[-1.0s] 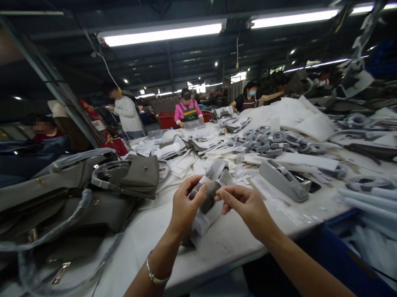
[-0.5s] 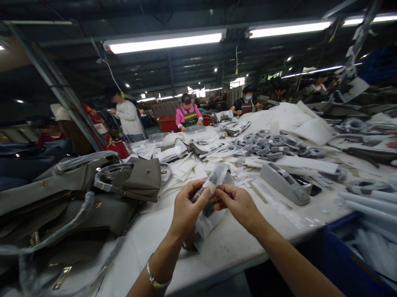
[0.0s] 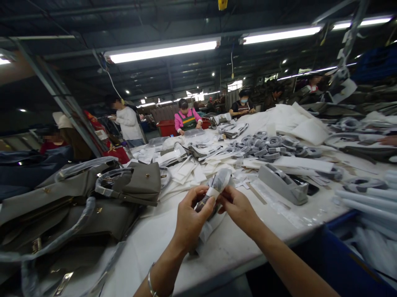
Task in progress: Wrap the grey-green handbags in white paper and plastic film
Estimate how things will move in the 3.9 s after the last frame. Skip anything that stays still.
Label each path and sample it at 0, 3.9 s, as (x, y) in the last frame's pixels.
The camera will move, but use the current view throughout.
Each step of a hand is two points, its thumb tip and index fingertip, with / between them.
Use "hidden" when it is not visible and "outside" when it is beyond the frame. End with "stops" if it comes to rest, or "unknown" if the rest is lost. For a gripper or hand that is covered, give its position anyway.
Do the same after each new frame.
grey-green handbag bundled in paper and film: (210, 205) (207, 144)
grey-green handbag with gold clasp: (139, 181) (165, 187)
left hand: (212, 198)/(211, 191) (159, 172)/(159, 177)

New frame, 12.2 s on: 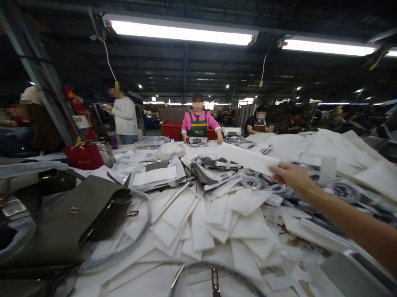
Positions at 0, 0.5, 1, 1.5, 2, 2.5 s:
grey-green handbag with gold clasp: (215, 289) (215, 289) outside hidden hidden hidden
right hand: (269, 166)/(270, 170) (215, 207)/(209, 198) unknown

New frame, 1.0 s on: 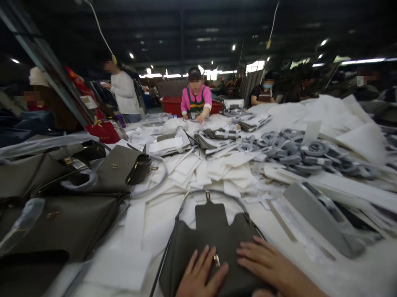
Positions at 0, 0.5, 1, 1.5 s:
grey-green handbag with gold clasp: (214, 252) (214, 271) (217, 270) (204, 276)
left hand: (214, 287)/(229, 273) outside/(225, 289) outside/(235, 283) outside/(233, 284)
right hand: (256, 291)/(234, 262) outside/(235, 280) outside/(236, 271) (169, 252)/(161, 248)

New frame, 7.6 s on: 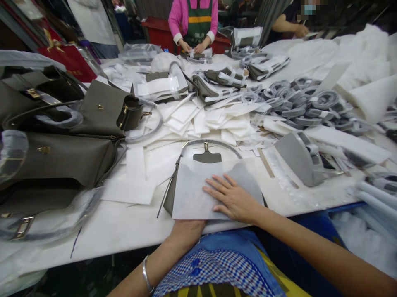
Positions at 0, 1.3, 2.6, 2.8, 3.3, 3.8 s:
left hand: (206, 215)/(214, 201) (208, 204)/(210, 184) unknown
right hand: (213, 210)/(203, 189) (222, 198)/(214, 191) (217, 199)/(208, 195) (217, 200)/(209, 196) (218, 201)/(210, 198) (219, 201)/(210, 199)

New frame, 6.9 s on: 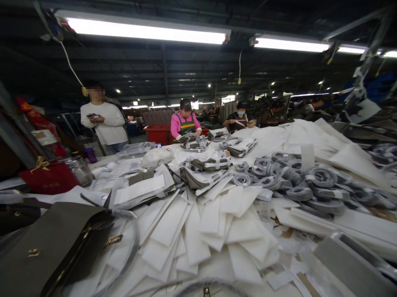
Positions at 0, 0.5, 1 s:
grey-green handbag with gold clasp: (207, 290) (207, 290) outside

